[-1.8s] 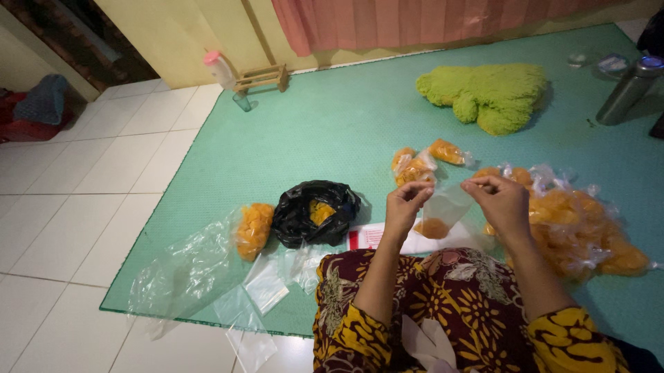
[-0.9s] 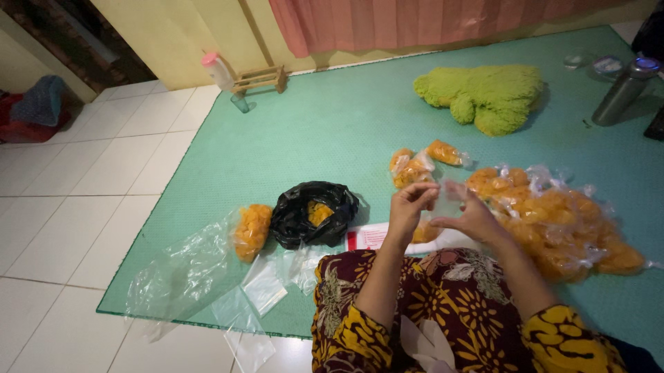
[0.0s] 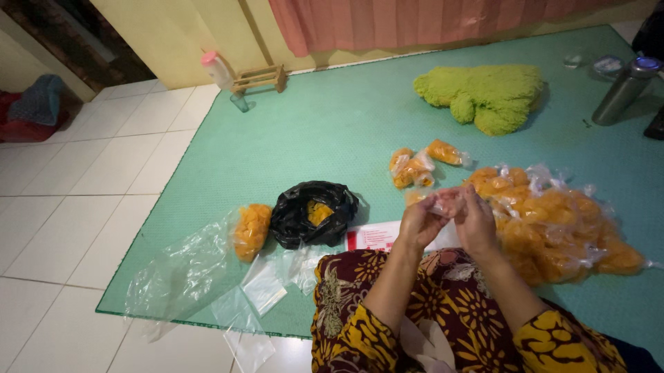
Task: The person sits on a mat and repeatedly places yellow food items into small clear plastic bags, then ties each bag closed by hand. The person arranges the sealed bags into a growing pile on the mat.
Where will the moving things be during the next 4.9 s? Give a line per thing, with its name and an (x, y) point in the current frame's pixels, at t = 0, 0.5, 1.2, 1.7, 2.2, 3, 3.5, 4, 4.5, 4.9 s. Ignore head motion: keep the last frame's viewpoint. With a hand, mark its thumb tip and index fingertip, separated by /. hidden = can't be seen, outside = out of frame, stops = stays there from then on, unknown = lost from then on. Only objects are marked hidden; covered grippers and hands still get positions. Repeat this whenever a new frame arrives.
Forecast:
small clear bag of yellow food: (427, 201) (421, 187) (435, 190) (447, 226) (440, 217) (445, 215) (441, 209) (444, 213) (444, 215) (449, 219)
left hand: (429, 197)/(442, 195) (426, 189)/(428, 200) (442, 214)/(439, 218) (432, 224)/(425, 224) (445, 207)/(440, 196) (445, 215)/(450, 198) (437, 203)/(436, 195) (441, 200)/(440, 191) (446, 202)/(444, 191) (452, 203)/(442, 183)
right hand: (475, 188)/(453, 196) (492, 182)/(475, 196) (446, 208)/(441, 205) (443, 220)/(436, 218) (455, 196)/(449, 193) (457, 190)/(464, 185) (457, 195)/(452, 186) (449, 195)/(450, 182) (448, 196)/(460, 172) (455, 196)/(467, 178)

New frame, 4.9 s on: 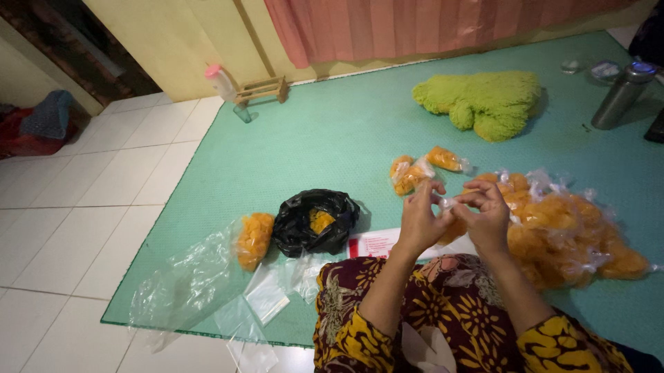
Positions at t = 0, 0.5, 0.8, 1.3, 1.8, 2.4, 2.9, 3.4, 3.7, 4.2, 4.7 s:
small clear bag of yellow food: (450, 227) (448, 228) (450, 232) (451, 226) (450, 226) (441, 237) (440, 245) (444, 239) (447, 227) (450, 218) (446, 203)
left hand: (453, 211)/(442, 191) (452, 214)/(440, 197) (449, 219)/(451, 204) (448, 209)/(447, 206) (444, 207)/(445, 206) (456, 204)/(460, 201) (468, 243)/(461, 224) (461, 237)/(448, 208) (456, 237)/(446, 210) (453, 241)/(451, 202) (436, 214)/(435, 195)
right hand: (456, 204)/(467, 185) (454, 215)/(464, 200) (456, 215)/(464, 203) (454, 204)/(459, 199) (454, 207)/(454, 200) (463, 200)/(465, 196) (469, 194)/(469, 193) (444, 214)/(452, 202) (448, 206)/(454, 200) (461, 195)/(466, 193) (453, 211)/(458, 193)

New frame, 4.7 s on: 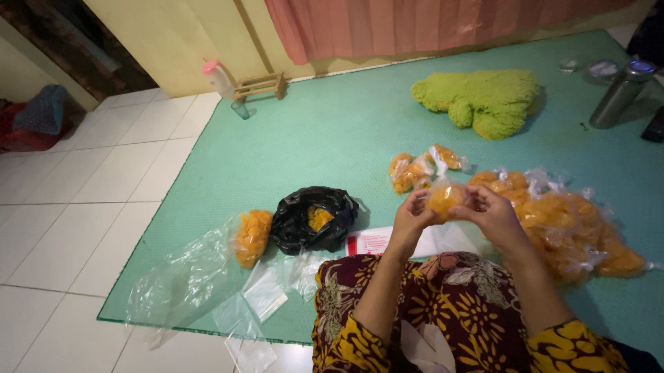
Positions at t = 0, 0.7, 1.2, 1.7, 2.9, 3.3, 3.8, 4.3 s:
small clear bag of yellow food: (444, 200) (461, 206) (533, 217) (575, 228) (564, 232) stops
empty clear plastic bag: hidden hidden hidden hidden (474, 252) (460, 250) (463, 243) (464, 223)
left hand: (435, 211)/(434, 193) (456, 212)/(452, 201) (524, 226)/(518, 212) (566, 253)/(565, 214) (467, 257)/(466, 233) (458, 249)/(452, 245) (454, 235)/(454, 225) (437, 249)/(440, 245)
right hand: (452, 208)/(456, 190) (469, 220)/(470, 204) (545, 230)/(548, 220) (576, 243)/(579, 237) (517, 220)/(522, 216) (463, 253)/(465, 239) (466, 227)/(467, 229) (492, 201)/(487, 202)

